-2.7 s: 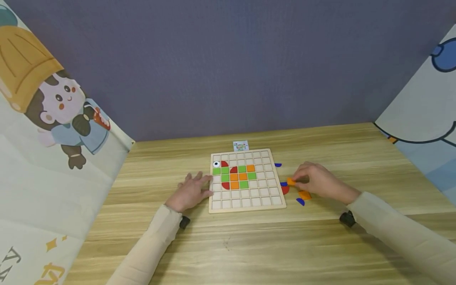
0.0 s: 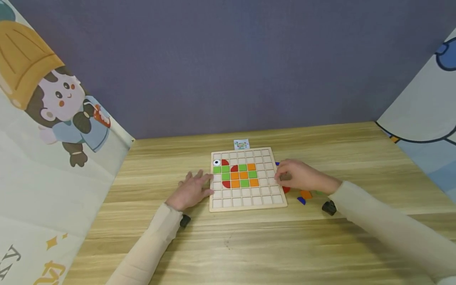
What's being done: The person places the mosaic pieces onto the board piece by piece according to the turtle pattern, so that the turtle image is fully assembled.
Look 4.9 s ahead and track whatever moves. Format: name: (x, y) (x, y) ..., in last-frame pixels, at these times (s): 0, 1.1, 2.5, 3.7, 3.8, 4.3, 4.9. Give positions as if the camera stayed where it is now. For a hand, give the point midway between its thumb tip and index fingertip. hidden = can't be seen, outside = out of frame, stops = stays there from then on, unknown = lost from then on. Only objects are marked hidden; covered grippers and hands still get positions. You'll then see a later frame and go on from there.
red quarter-circle tile: (286, 189) (289, 181) (269, 168) (260, 166) stops
right hand: (280, 185) (290, 186) (270, 173) (263, 166) (266, 166) (289, 170) (308, 196)

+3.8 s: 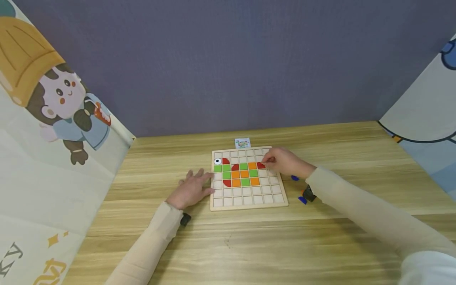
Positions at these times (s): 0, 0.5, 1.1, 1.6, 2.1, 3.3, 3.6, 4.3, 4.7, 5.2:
orange square tile: (307, 193) (307, 193) (307, 194) (307, 196) (293, 182) (262, 173) stops
right hand: (267, 166) (290, 170) (309, 195) (311, 200) (296, 186) (266, 176) (266, 177) (287, 174) (304, 180) (321, 193)

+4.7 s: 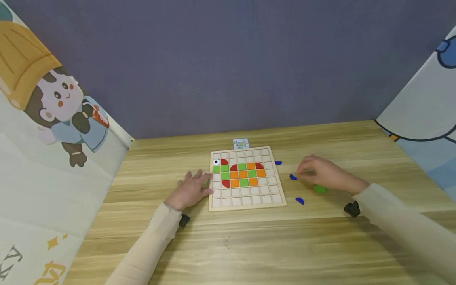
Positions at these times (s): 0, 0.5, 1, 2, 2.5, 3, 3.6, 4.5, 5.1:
green square tile: (320, 189) (319, 189) (322, 192) (287, 180) (265, 180) stops
blue half-circle tile: (293, 177) (293, 177) (293, 177) (293, 177) hidden hidden (291, 176) (274, 171) (268, 171)
right hand: (302, 180) (319, 193) (324, 198) (290, 183) (267, 183) (266, 185) (292, 177) (276, 172) (270, 173)

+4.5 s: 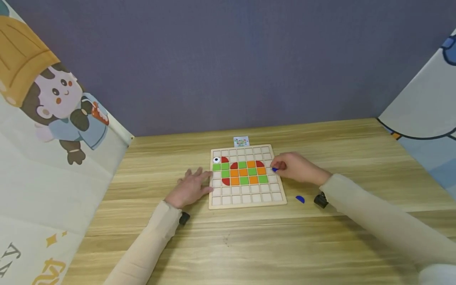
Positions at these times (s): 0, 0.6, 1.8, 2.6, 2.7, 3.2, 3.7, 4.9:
right hand: (277, 171) (270, 172) (273, 173) (273, 172) (272, 172) (272, 171) (279, 161) (283, 167)

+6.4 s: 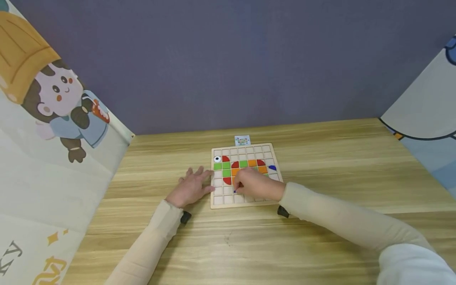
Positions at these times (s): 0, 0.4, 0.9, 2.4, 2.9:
blue half-circle tile: (303, 195) (303, 195) (303, 195) (269, 186) hidden
right hand: (237, 194) (239, 191) (267, 182) (272, 190) unknown

